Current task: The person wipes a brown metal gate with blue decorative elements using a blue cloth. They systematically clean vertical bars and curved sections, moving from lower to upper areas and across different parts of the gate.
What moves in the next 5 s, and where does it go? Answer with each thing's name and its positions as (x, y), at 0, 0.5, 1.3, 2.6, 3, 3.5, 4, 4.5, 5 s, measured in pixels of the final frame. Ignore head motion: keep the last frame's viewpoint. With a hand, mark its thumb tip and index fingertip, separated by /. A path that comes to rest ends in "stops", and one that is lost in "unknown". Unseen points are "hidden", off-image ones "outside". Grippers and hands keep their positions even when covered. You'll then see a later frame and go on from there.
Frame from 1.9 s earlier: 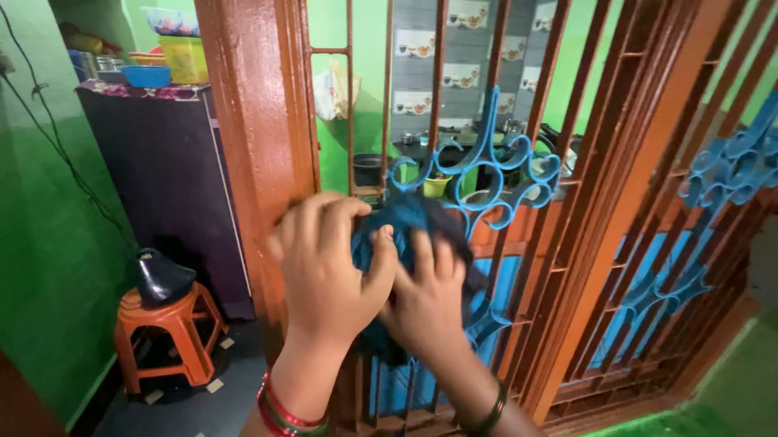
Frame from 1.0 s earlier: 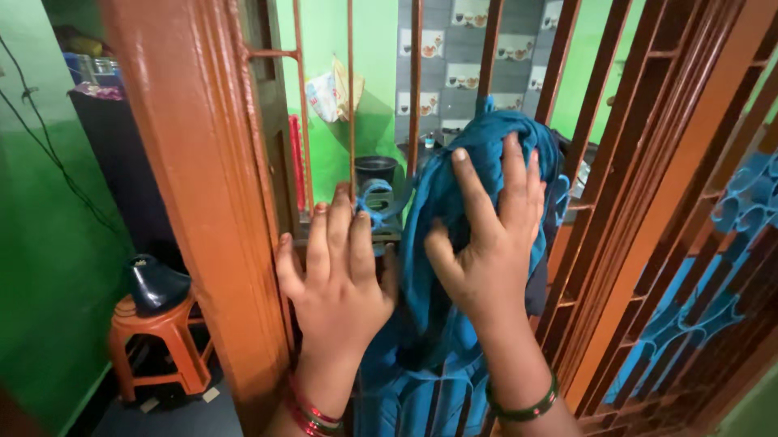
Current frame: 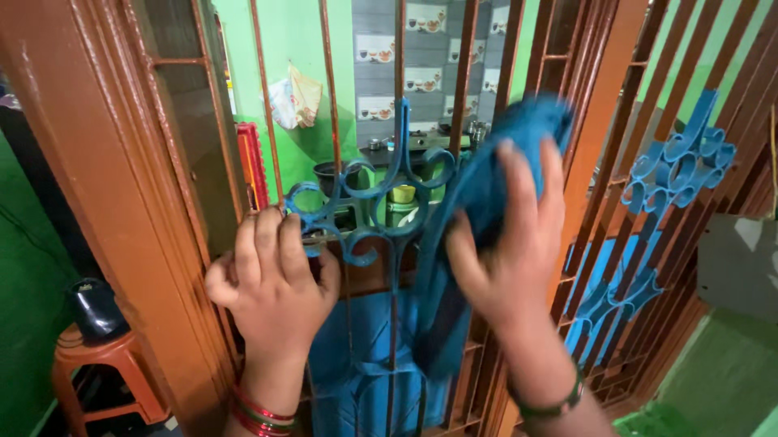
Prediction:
blue and black cloth: (486, 206) (473, 189) (521, 251) (506, 333) (487, 275) (471, 338) (478, 264) (467, 349) (437, 292)
right hand: (467, 220)/(510, 151) (439, 209)/(468, 147) (541, 218)/(583, 177) (529, 322)/(562, 293) (459, 278)/(512, 239) (452, 345)/(484, 317) (464, 254)/(497, 218) (462, 347)/(494, 321) (424, 274)/(461, 244)

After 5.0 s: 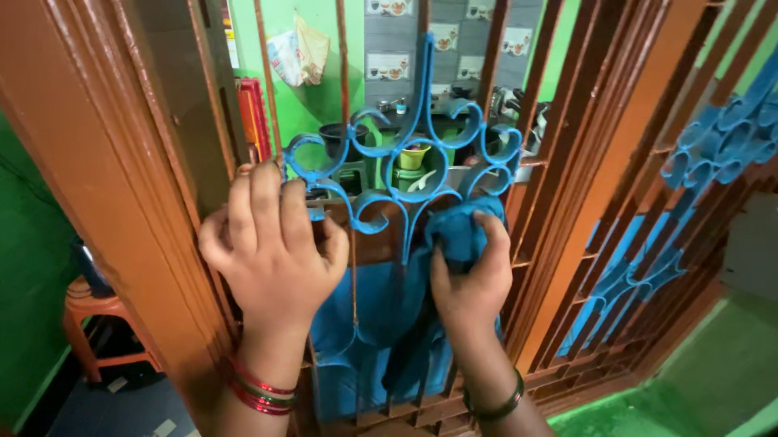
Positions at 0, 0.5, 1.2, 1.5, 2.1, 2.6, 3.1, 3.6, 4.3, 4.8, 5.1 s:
blue and black cloth: (452, 261) (449, 328) (402, 312) (403, 337) (354, 306) (362, 376) (435, 335) (404, 396) (351, 375) (415, 366) (410, 371)
left hand: (318, 212)/(292, 181) (314, 215)/(295, 182) (321, 213)/(299, 181) (327, 226)/(305, 182) (325, 237)/(301, 183) (319, 234)/(296, 189) (319, 240)/(297, 194) (322, 295)/(312, 271) (316, 312)/(315, 297) (320, 316)/(316, 303) (316, 317)/(314, 307)
right hand: (438, 241)/(482, 211) (439, 327)/(474, 306) (387, 310)/(422, 288) (398, 335)/(429, 307) (341, 299)/(367, 268) (369, 391)/(370, 380) (396, 360)/(415, 313) (385, 410)/(392, 383) (339, 403)/(338, 378) (407, 385)/(430, 360) (399, 380)/(418, 357)

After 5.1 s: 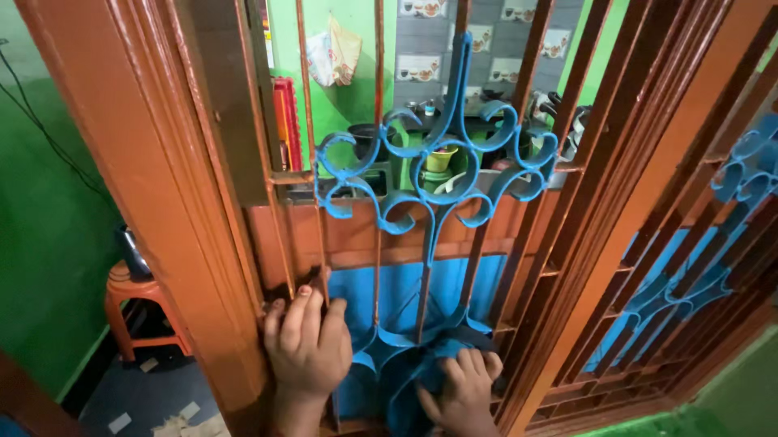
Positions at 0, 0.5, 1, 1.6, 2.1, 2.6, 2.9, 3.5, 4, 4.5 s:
blue and black cloth: (432, 374) (488, 374) (490, 361) (476, 413) (437, 384) (404, 379) (398, 415) (377, 406) (376, 433) outside
left hand: (340, 311)/(338, 301) (339, 317)/(337, 303) (338, 314)/(337, 299) (348, 342)/(339, 328) (358, 361)/(344, 338) (354, 372)/(346, 336) (354, 373)/(350, 337) (353, 379)/(353, 339) (354, 378)/(349, 341) (345, 364)/(347, 341)
right hand: (420, 383)/(441, 361) (477, 379)/(509, 366) (470, 367)/(490, 345) (466, 436)/(478, 401) (430, 385)/(454, 375) (398, 385)/(421, 370) (393, 419)/(417, 400) (368, 418)/(388, 401) outside outside

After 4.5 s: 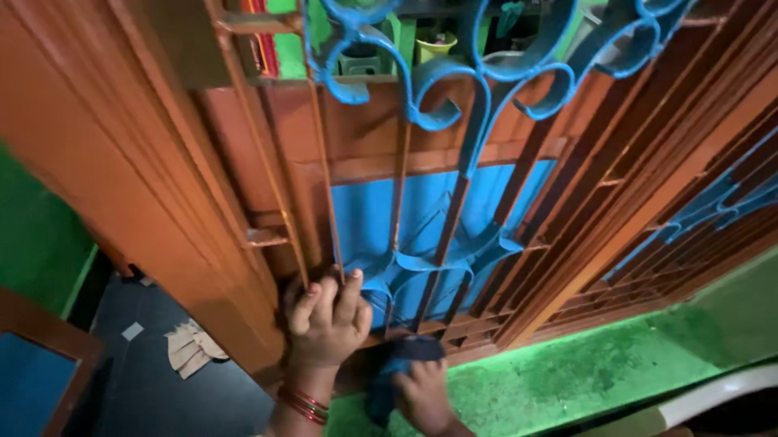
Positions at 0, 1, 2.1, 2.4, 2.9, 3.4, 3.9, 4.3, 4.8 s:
blue and black cloth: (399, 370) (431, 345) (449, 325) (445, 341) (446, 340) (436, 316) (417, 329) (412, 340) (536, 294)
left hand: (354, 294)/(357, 271) (347, 289)/(348, 269) (347, 296)/(344, 277) (347, 296)/(346, 276) (347, 298)/(348, 277) (345, 297)/(346, 277) (343, 299)/(345, 277) (340, 301)/(343, 279) (341, 291)/(334, 269)
right hand: (394, 395)/(389, 377) (413, 362)/(416, 342) (456, 326)/(488, 287) (447, 346)/(472, 303) (445, 338)/(474, 300) (443, 334)/(485, 308) (407, 333)/(438, 302) (399, 350)/(419, 321) (532, 288)/(601, 268)

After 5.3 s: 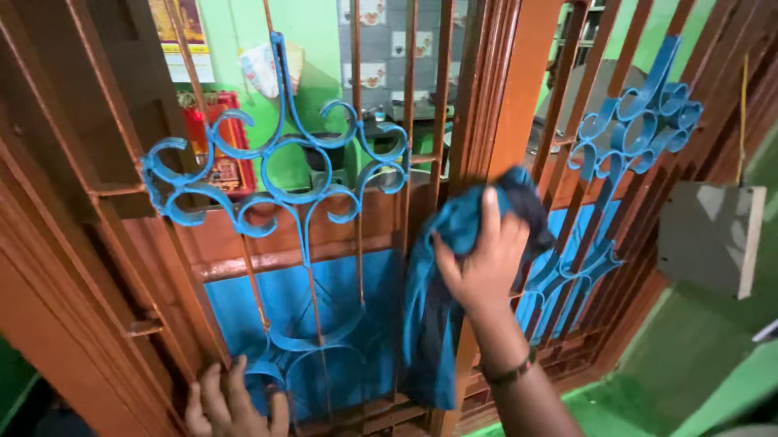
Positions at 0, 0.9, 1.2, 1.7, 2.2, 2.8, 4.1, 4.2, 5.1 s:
blue and black cloth: (462, 261) (488, 265) (487, 173) (465, 283) (468, 341) (518, 215) (610, 194) (595, 222) (572, 224)
left hand: (271, 386)/(240, 362) (425, 336)/(414, 300) (427, 335)/(408, 293) (410, 312)/(396, 303) (429, 314)/(404, 306) (423, 323)/(406, 311) (423, 335)/(412, 324) (426, 331)/(410, 319) (427, 324)/(400, 318)
right hand: (438, 234)/(493, 191) (464, 255)/(485, 208) (460, 162)/(498, 92) (451, 286)/(486, 244) (447, 369)/(464, 331) (496, 233)/(524, 164) (580, 183)/(640, 138) (561, 223)/(611, 182) (524, 228)/(549, 179)

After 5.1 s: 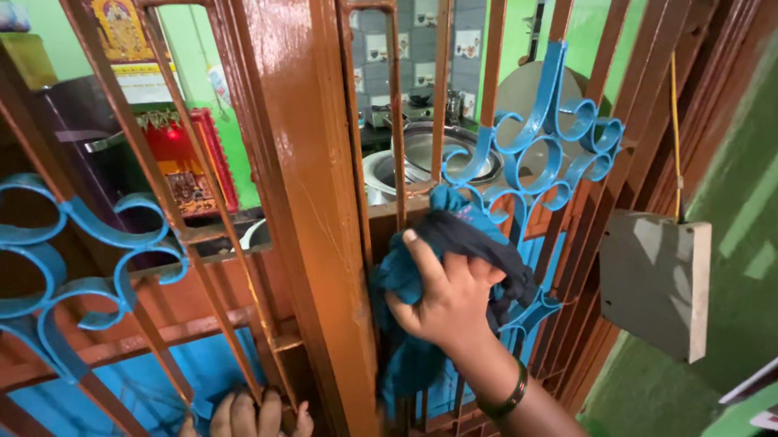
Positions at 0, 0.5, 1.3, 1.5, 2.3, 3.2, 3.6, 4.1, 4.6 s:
blue and black cloth: (444, 285) (446, 278) (460, 216) (451, 220) (420, 242) (444, 235) (492, 175) (516, 156) (507, 269)
left hand: (300, 402)/(269, 394) (300, 403)/(269, 397) (289, 414)/(257, 403) (283, 410)/(253, 401) (281, 408)/(253, 399) (284, 408)/(253, 401) (283, 406)/(252, 397) (288, 412)/(259, 402) (289, 413)/(258, 403)
right hand: (392, 289)/(408, 232) (400, 280)/(427, 227) (409, 201)/(438, 110) (399, 207)/(429, 116) (378, 219)/(425, 141) (449, 198)/(497, 175) (483, 126)/(516, 92) (474, 136)/(525, 72) (473, 264)/(514, 211)

